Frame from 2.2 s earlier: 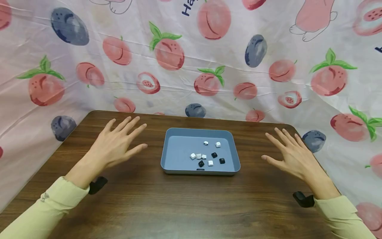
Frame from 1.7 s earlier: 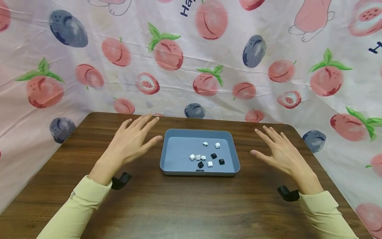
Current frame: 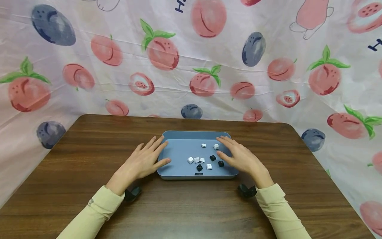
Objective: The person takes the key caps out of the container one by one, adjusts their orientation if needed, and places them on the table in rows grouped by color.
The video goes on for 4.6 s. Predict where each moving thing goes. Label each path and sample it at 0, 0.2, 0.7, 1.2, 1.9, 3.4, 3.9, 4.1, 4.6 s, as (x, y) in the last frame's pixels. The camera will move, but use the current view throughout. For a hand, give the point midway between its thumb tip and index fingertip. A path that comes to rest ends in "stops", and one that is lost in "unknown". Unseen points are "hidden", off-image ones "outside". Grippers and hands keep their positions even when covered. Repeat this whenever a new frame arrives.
white key cap: (216, 147) (216, 147) (216, 147) (216, 147) (218, 149) (217, 148) (217, 145) (212, 146) (197, 154)
right hand: (210, 146) (209, 147) (209, 146) (210, 147) (211, 148) (209, 148) (209, 146) (203, 147) (190, 155)

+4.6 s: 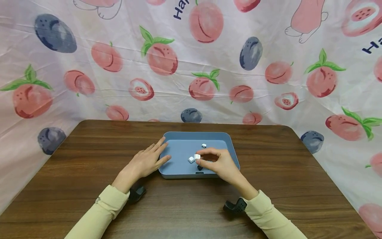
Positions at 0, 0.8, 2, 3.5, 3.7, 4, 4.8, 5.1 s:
white key cap: (197, 157) (175, 184) (169, 186) stops
right hand: (190, 158) (168, 183) (162, 185) (194, 152) (197, 151) (197, 154) (196, 158) (195, 158)

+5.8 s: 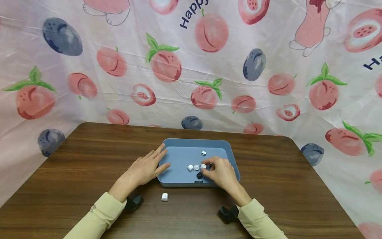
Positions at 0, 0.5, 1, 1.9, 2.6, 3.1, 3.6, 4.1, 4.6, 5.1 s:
white key cap: (204, 166) (204, 163) (203, 162) (182, 187) (178, 195) stops
right hand: (195, 166) (196, 164) (194, 163) (174, 188) (170, 196) (169, 196) (168, 197) (170, 195) (181, 179) (194, 166)

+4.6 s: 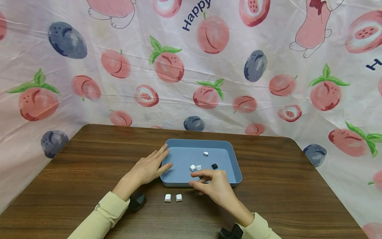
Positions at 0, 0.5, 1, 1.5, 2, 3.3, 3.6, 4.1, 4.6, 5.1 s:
white key cap: (211, 174) (211, 174) (211, 174) (211, 174) (211, 172) (209, 170) (207, 170) (204, 170) (198, 174) (194, 182)
right hand: (183, 179) (196, 166) (203, 168) (203, 171) (203, 172) (201, 170) (199, 171) (196, 170) (190, 175) (187, 183)

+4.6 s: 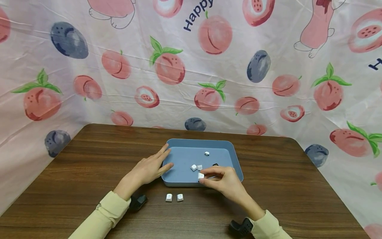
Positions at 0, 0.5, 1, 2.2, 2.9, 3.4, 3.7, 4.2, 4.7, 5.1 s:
white key cap: (201, 176) (197, 184) (194, 194) (192, 197) stops
right hand: (193, 177) (190, 185) (186, 194) (183, 198) (182, 197) (192, 174) (195, 165) (194, 164) (194, 168) (193, 168)

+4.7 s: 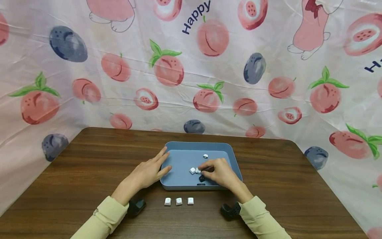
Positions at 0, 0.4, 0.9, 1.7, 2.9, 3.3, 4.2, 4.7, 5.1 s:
white key cap: (198, 171) (198, 171) (198, 171) (201, 170) (203, 168) (206, 176) (201, 195) stops
right hand: (193, 170) (191, 170) (191, 170) (192, 170) (195, 168) (197, 177) (194, 196) stops

